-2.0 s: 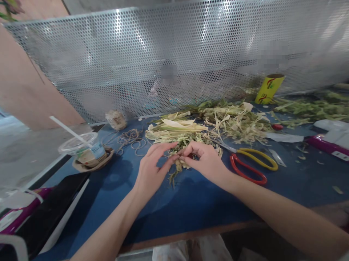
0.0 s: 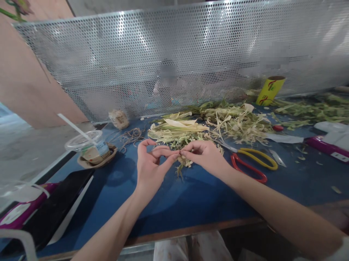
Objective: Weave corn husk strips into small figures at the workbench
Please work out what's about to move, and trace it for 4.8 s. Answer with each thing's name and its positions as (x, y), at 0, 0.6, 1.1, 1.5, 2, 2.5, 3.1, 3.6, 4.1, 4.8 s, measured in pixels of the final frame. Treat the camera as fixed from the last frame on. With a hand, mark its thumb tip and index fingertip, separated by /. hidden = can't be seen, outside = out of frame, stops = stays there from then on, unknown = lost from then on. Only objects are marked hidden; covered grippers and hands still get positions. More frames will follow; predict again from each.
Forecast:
small woven corn husk figure: (182, 162) (181, 163) (184, 160) (185, 159) (184, 160) (185, 163) (185, 165) (181, 158) (184, 168) (196, 194)
left hand: (175, 154)/(155, 147) (178, 154)/(156, 148) (186, 162)/(177, 162) (180, 160)/(178, 165) (180, 165)/(179, 174) (181, 167)/(179, 176) (182, 172)/(181, 181) (175, 158)/(174, 163) (180, 163)/(181, 166) (185, 189)/(191, 191)
right hand: (182, 153)/(181, 156) (181, 158)/(182, 160) (182, 153)/(183, 154) (183, 153)/(184, 155) (181, 153)/(184, 157) (182, 153)/(185, 157) (182, 156)/(186, 159) (186, 156)/(188, 157) (184, 163)/(180, 146) (193, 186)/(172, 161)

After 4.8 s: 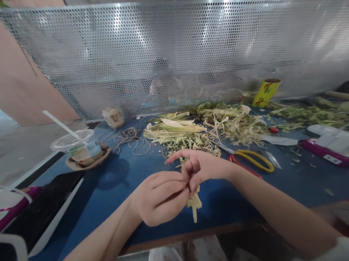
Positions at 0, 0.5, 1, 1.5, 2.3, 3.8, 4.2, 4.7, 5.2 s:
small woven corn husk figure: (194, 200) (184, 187) (181, 167) (178, 166) (183, 164) (182, 169) (181, 178) (175, 174) (179, 170)
left hand: (182, 195)/(188, 197) (180, 181)/(186, 180) (179, 164)/(171, 153) (177, 161)/(155, 133) (185, 178)/(205, 180) (173, 158)/(162, 135) (177, 165)/(157, 135) (174, 167)/(171, 141) (170, 167)/(170, 152)
right hand: (191, 192)/(169, 164) (191, 181)/(176, 157) (182, 167)/(182, 168) (181, 162)/(179, 163) (181, 162)/(182, 159) (192, 162)/(186, 166) (189, 171)/(183, 173) (186, 163)/(183, 166) (188, 161)/(194, 155)

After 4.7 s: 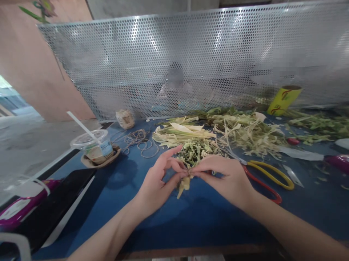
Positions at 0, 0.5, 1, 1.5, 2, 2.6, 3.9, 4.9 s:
small woven corn husk figure: (184, 182) (188, 178) (189, 177) (194, 180) (194, 182) (198, 183) (187, 169) (192, 170)
left hand: (183, 174)/(181, 148) (178, 173)/(180, 159) (182, 174)/(185, 165) (190, 181)/(186, 182) (189, 183)/(185, 189) (195, 189)/(193, 196) (183, 161)/(185, 160) (186, 164)/(187, 161)
right hand: (197, 171)/(192, 174) (198, 169)/(204, 164) (194, 169)/(201, 176) (191, 173)/(200, 181) (192, 175)/(207, 184) (193, 175)/(209, 182) (187, 176)/(188, 178) (194, 158)/(194, 174)

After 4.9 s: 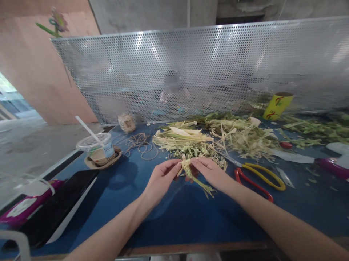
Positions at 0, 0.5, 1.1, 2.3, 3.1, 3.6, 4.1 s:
small woven corn husk figure: (188, 170) (187, 169) (177, 166) (182, 165) (181, 167) (185, 173) (186, 176)
scissors with red and yellow handles: (247, 171) (247, 171) (247, 172) hidden (247, 178) (233, 184) (229, 184)
left hand: (183, 164)/(185, 162) (186, 165)/(187, 164) (182, 162)/(182, 164) (185, 167)/(184, 163) (183, 169)/(175, 153) (185, 174)/(178, 157) (182, 175)/(180, 160)
right hand: (190, 159)/(191, 174) (190, 161)/(190, 171) (252, 181)/(253, 175) unknown

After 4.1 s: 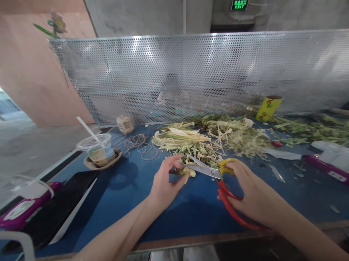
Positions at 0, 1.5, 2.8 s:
small woven corn husk figure: (187, 173) (230, 127) (232, 132)
scissors with red and yellow handles: (226, 179) (258, 152) (264, 154)
left hand: (183, 172)/(181, 158) (230, 136)/(230, 124) (232, 137)/(229, 128)
right hand: (222, 187)/(222, 169) (249, 156)/(254, 157) (258, 151)/(258, 162)

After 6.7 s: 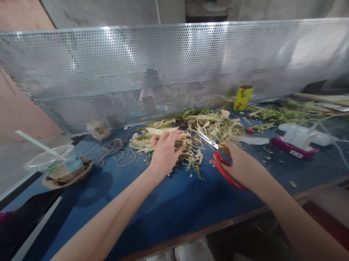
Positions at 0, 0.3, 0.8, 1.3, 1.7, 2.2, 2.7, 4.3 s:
small woven corn husk figure: (182, 142) (167, 153) (156, 154) (160, 157) (163, 158) stops
scissors with red and yellow handles: (221, 153) (196, 145) (196, 152) (204, 144) (204, 145) (206, 148) (206, 151) (207, 152)
left hand: (182, 146)/(183, 134) (166, 152)/(166, 143) (146, 150)/(147, 150) (151, 154)/(150, 156) (154, 156)/(153, 151) (145, 164)/(146, 166) (141, 164)/(141, 166) (147, 163)/(146, 167)
right hand: (213, 160)/(223, 152) (191, 152)/(201, 148) (191, 155)/(196, 152) (201, 144)/(210, 142) (201, 147)/(209, 145) (203, 148)/(211, 149) (206, 149)/(210, 148) (226, 160)/(222, 157)

